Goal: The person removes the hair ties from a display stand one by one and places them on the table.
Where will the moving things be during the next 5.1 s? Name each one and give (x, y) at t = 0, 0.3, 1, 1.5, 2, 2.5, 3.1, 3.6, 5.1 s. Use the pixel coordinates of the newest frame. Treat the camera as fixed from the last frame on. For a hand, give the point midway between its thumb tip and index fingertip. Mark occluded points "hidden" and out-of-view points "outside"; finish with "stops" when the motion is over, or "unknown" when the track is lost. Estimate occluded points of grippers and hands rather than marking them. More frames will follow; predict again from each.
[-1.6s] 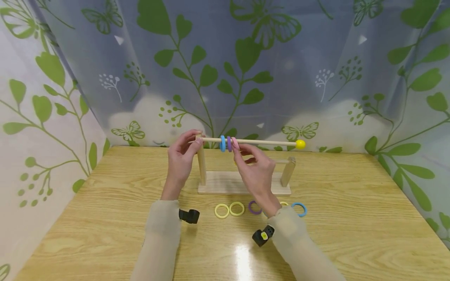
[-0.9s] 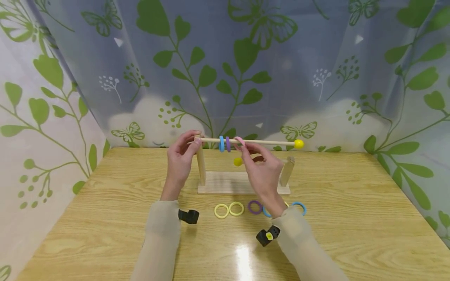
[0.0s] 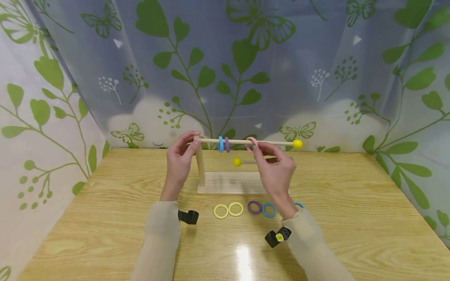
pink hair tie: (252, 144) (257, 143) (271, 144) (283, 144) (289, 145) (295, 145) (302, 144) (312, 148) (321, 191)
right hand: (254, 145) (259, 144) (272, 145) (283, 145) (289, 145) (295, 146) (303, 142) (313, 148) (321, 185)

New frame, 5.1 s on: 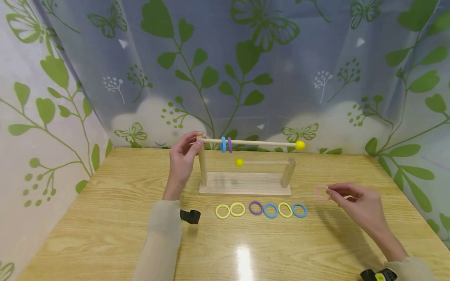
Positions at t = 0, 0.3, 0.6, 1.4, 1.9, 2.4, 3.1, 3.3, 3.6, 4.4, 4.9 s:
pink hair tie: (323, 193) (320, 205) (318, 210) (315, 210) stops
right hand: (323, 187) (320, 196) (316, 201) (312, 201) (317, 193) (307, 186) (290, 176) (286, 175) (277, 171) (253, 162) (239, 156)

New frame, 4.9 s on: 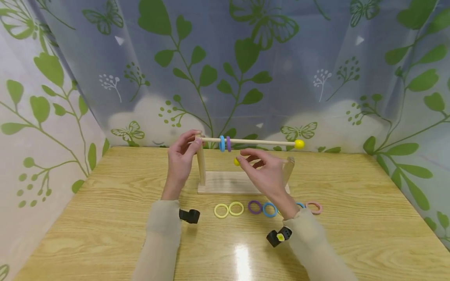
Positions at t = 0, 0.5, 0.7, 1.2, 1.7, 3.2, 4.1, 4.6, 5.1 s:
purple hair tie: (229, 144) (229, 144) (228, 144) (228, 144) (233, 144) (271, 143) (286, 143) (294, 144) (300, 144)
right hand: (238, 155) (230, 152) (228, 151) (229, 150) (235, 150) (271, 147) (286, 147) (293, 148) (299, 148)

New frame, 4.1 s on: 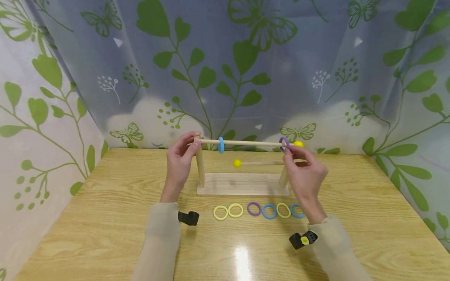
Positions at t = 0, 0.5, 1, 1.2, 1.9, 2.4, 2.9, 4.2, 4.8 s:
purple hair tie: (285, 144) (293, 145) (299, 145) (300, 146) (310, 147) (317, 157) (312, 169) (285, 199) (260, 206)
right hand: (285, 149) (292, 150) (298, 149) (300, 149) (310, 149) (318, 157) (314, 168) (288, 195) (263, 200)

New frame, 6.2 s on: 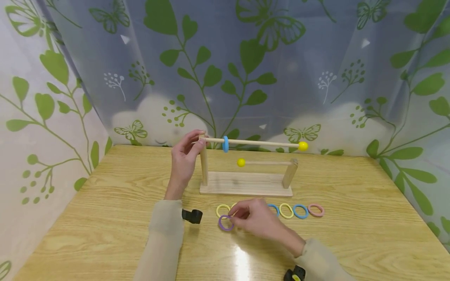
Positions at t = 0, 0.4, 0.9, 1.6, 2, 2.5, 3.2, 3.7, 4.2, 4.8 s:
blue hair tie: (226, 144) (226, 144) (226, 144) (226, 144) (226, 144) (226, 144) (226, 143) (227, 143) (237, 142) (251, 143)
right hand: (230, 216) (228, 218) (229, 218) (233, 192) (235, 173) (231, 158) (225, 149) (228, 147) (237, 146) (251, 147)

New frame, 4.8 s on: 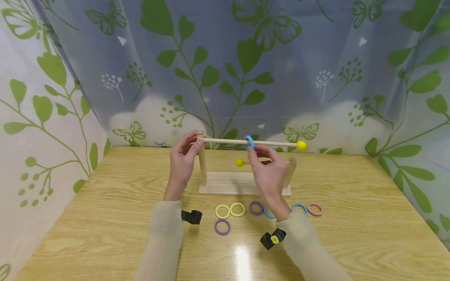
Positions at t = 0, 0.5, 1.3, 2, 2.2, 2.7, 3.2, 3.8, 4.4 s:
blue hair tie: (249, 143) (263, 142) (285, 143) (294, 145) (296, 145) (303, 146) (312, 152) (306, 169) (274, 197)
right hand: (249, 147) (262, 146) (282, 147) (292, 148) (294, 148) (303, 148) (313, 151) (308, 167) (276, 191)

